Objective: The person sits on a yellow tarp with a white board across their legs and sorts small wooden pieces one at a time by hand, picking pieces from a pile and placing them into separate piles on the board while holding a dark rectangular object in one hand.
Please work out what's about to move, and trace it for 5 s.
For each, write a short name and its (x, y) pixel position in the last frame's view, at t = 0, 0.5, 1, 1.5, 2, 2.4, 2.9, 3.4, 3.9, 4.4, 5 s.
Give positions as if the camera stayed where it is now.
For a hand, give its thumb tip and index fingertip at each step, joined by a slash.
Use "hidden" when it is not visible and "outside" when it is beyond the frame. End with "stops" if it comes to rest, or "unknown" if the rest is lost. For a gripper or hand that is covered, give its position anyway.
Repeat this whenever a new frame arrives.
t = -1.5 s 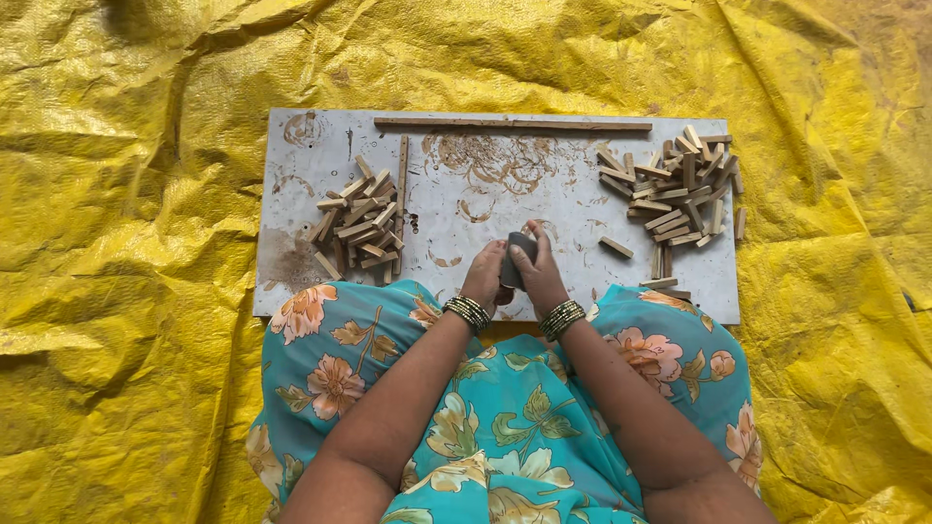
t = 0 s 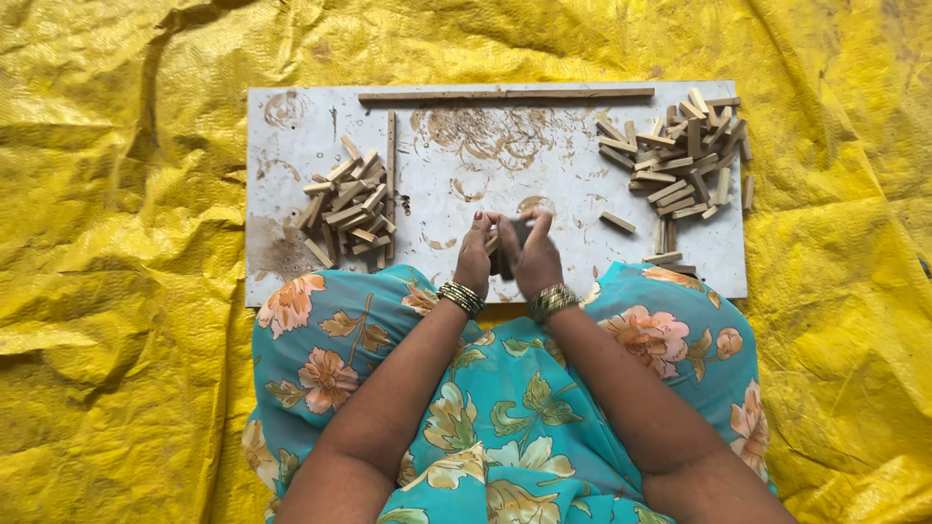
dark sandpaper piece: (513, 242) (531, 235) (517, 235) (517, 238) (506, 245) (542, 252) (534, 245) (533, 250) (532, 252) (535, 251) (528, 258)
small wooden block: (495, 259) (495, 234) (493, 243) (495, 238) (497, 233) (500, 234) (505, 241) (507, 247) (507, 250) (509, 250) (501, 234)
left hand: (476, 215)/(507, 226) (490, 218)/(507, 218) (480, 220)/(499, 228) (481, 212)/(499, 233) (474, 208)/(508, 224) (477, 208)/(510, 226) (486, 210)/(515, 237) (494, 211)/(513, 246) (493, 210)/(511, 249) (498, 212)/(515, 249) (476, 204)/(514, 219)
right hand: (496, 229)/(525, 218) (542, 202)/(539, 208) (504, 219)/(531, 206) (504, 222)/(537, 210) (492, 241)/(515, 227) (534, 227)/(525, 208) (516, 242)/(520, 235) (519, 246)/(522, 242) (520, 253)/(522, 248) (522, 248)/(521, 243) (521, 229)/(509, 232)

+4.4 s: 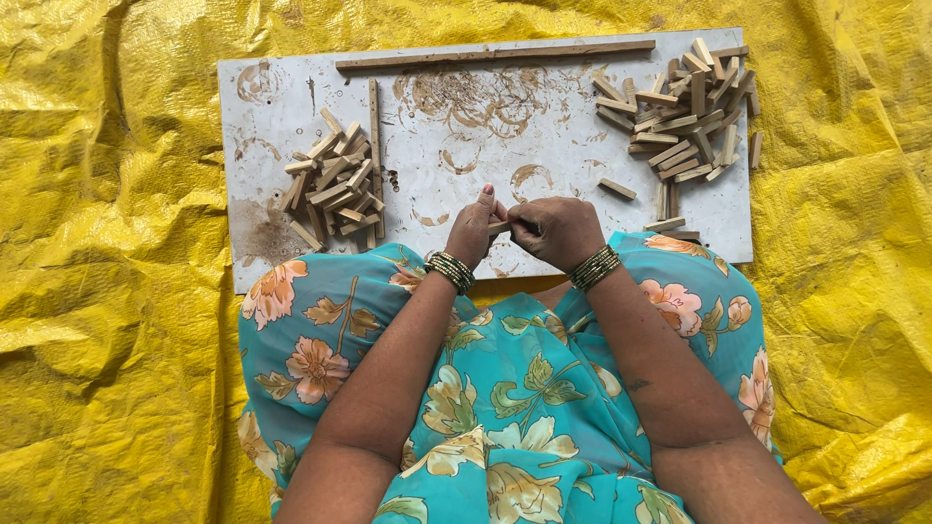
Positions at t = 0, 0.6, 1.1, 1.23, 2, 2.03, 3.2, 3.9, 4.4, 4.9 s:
dark sandpaper piece: (526, 227) (519, 235) (522, 238) (530, 222) (513, 213) (501, 221) hidden (545, 203) (542, 205) (547, 215)
small wooden block: (499, 227) (489, 211) (493, 214) (481, 206) (481, 212) (476, 220) hidden (497, 206) (534, 211) hidden
left hand: (486, 187)/(506, 225) (462, 179)/(503, 194) (480, 185)/(505, 198) (462, 178)/(491, 189) (457, 184)/(491, 196) (456, 184)/(490, 195) (532, 228)/(537, 217) (501, 191)/(505, 182) (528, 215)/(533, 206) (371, 155)/(395, 138)
right hand: (512, 225)/(511, 220) (511, 204)/(499, 208) (514, 205)/(503, 215) (527, 192)/(518, 195) (515, 191)/(528, 183) (505, 198)/(523, 186) (529, 178)/(517, 176) (543, 175)/(528, 172) (551, 170)/(529, 172) (559, 172)/(538, 181)

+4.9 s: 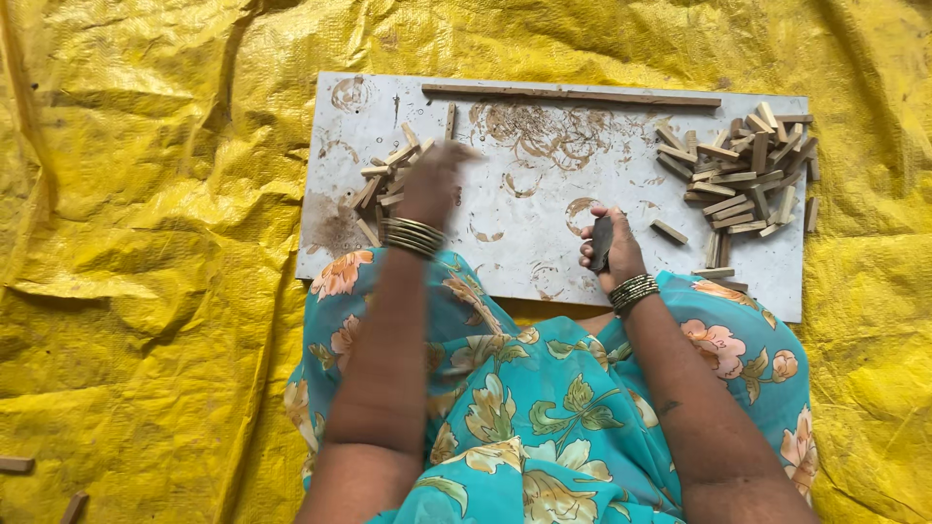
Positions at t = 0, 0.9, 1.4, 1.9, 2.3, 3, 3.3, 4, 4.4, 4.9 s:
dark sandpaper piece: (600, 243) (697, 260) (661, 275) (626, 290) (599, 302) (558, 311) (557, 306) (601, 271) (624, 250) (590, 253)
left hand: (449, 163)/(473, 151) (422, 194)/(419, 184) (547, 275)/(547, 274) (550, 275)/(553, 273) (540, 242)/(554, 243) (538, 238)/(536, 242) (537, 230)/(537, 243) (560, 245)/(577, 226) (561, 237)/(573, 231) (575, 250)/(586, 241)
right hand: (618, 204)/(595, 211) (693, 244)/(690, 220) (774, 237)/(788, 216) (758, 239)/(774, 220) (586, 282)/(573, 264) (561, 285)/(536, 271) (562, 281)/(537, 269) (609, 239)/(576, 232) (665, 212)/(616, 204) (601, 219)/(594, 199)

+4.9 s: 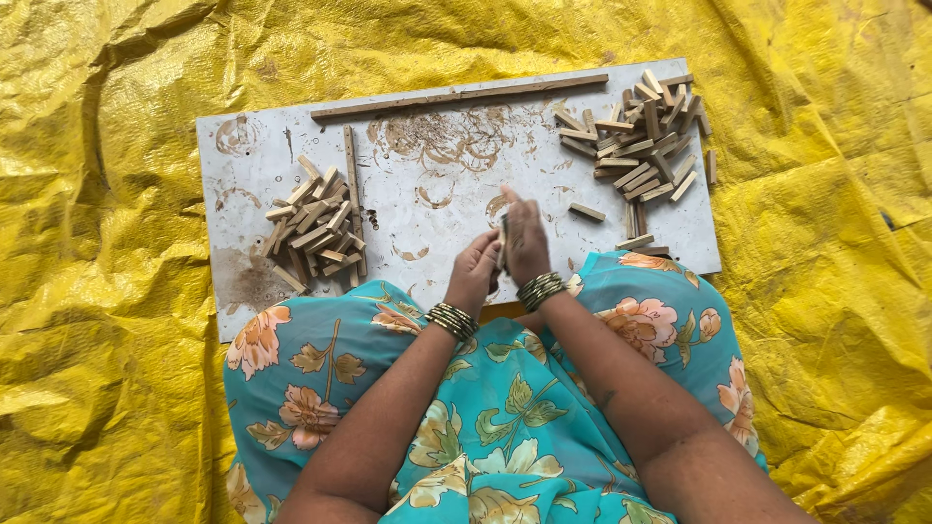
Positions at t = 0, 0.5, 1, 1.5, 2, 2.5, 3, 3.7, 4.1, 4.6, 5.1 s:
dark sandpaper piece: (508, 247) (502, 247) (509, 231) (513, 237) (519, 246) (513, 249) (506, 243) (525, 262) (506, 376) (498, 403) (510, 398)
small wooden block: (502, 240) (496, 254) (501, 245) (507, 236) (511, 239) (507, 242) (496, 230) (475, 260) (474, 336) (491, 404) (501, 394)
left hand: (496, 246)/(506, 234) (495, 247)/(508, 239) (501, 250)/(492, 219) (519, 270)/(505, 214) (517, 273)/(508, 215) (519, 284)/(512, 217) (504, 265)/(492, 209) (490, 285)/(473, 236) (489, 356)/(476, 307) (504, 427)/(515, 373) (510, 419)/(510, 359)
right hand: (510, 211)/(500, 190) (505, 216)/(501, 192) (497, 225)/(483, 205) (520, 201)/(501, 224) (521, 206)/(493, 223) (517, 207)/(497, 220) (505, 215)/(485, 229) (519, 259)/(513, 240) (506, 370)/(484, 359) (507, 404)/(487, 382) (516, 399)/(496, 368)

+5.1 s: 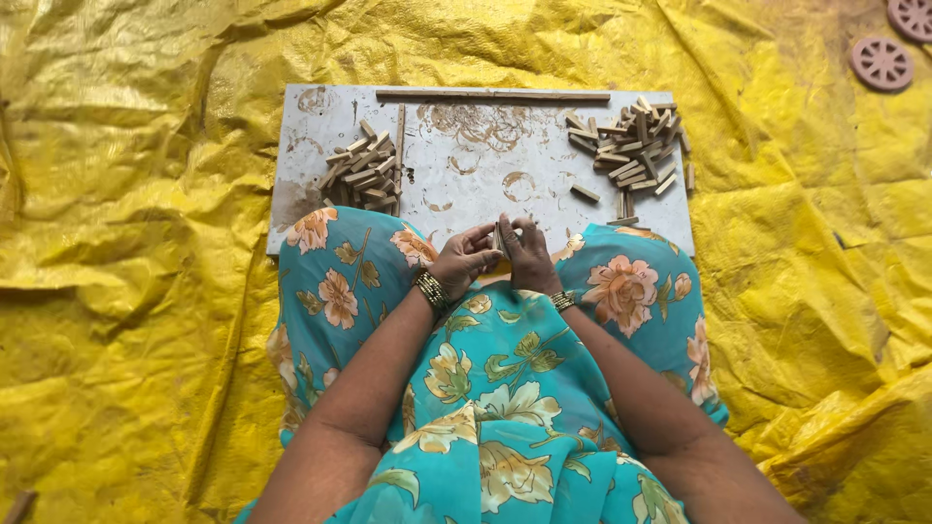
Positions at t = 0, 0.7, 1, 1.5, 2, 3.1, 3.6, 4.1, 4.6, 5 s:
dark sandpaper piece: (504, 240) (511, 244) (530, 244) (523, 241) (518, 245) hidden (533, 253) (536, 244) (517, 240) (516, 238)
small wooden block: (497, 240) (503, 247) (498, 248) (484, 247) hidden hidden (523, 255) (512, 250) hidden hidden
left hand: (502, 251)/(507, 220) (516, 257)/(518, 228) (520, 263)/(513, 218) (506, 249)/(514, 230) (521, 256)/(516, 244) (521, 268)/(521, 250) (534, 259)/(544, 243) (508, 249)/(510, 237) (522, 252)/(515, 244) (518, 267)/(515, 258)
right hand: (508, 253)/(497, 201) (510, 254)/(497, 208) (518, 239)/(516, 208) (500, 249)/(502, 204) (497, 265)/(504, 224) (510, 222)/(488, 220) (535, 217)/(506, 217) (518, 226)/(509, 207) (497, 225)/(488, 210) (521, 210)/(492, 216)

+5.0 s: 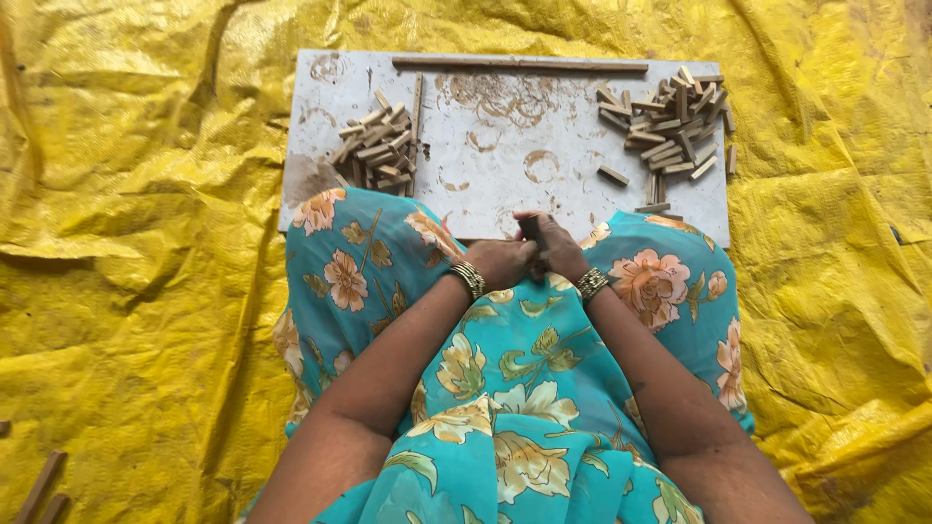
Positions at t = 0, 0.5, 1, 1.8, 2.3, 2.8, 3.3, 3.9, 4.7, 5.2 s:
dark sandpaper piece: (530, 230) (532, 217) (533, 205) hidden hidden hidden (536, 214) (560, 218) (520, 220) hidden
small wooden block: (613, 175) (613, 175) (613, 175) (613, 175) (613, 175) (590, 175) (523, 193) (503, 224) hidden hidden
left hand: (532, 260)/(528, 250) (357, 120)/(350, 123) (362, 122)/(368, 132) (398, 120)/(397, 125) (405, 120)/(399, 121) (407, 120)/(402, 120) (511, 181)/(517, 173) (513, 221)/(522, 214) (523, 249)/(520, 238) (524, 248)/(526, 235)
right hand: (537, 200)/(506, 204) (532, 175)/(506, 183) (532, 163)/(512, 173) (620, 156)/(616, 141) (629, 143)/(621, 120) (608, 154)/(604, 146) (524, 175)/(511, 177) (566, 182)/(548, 168) (508, 199)/(507, 193) (511, 198)/(488, 211)

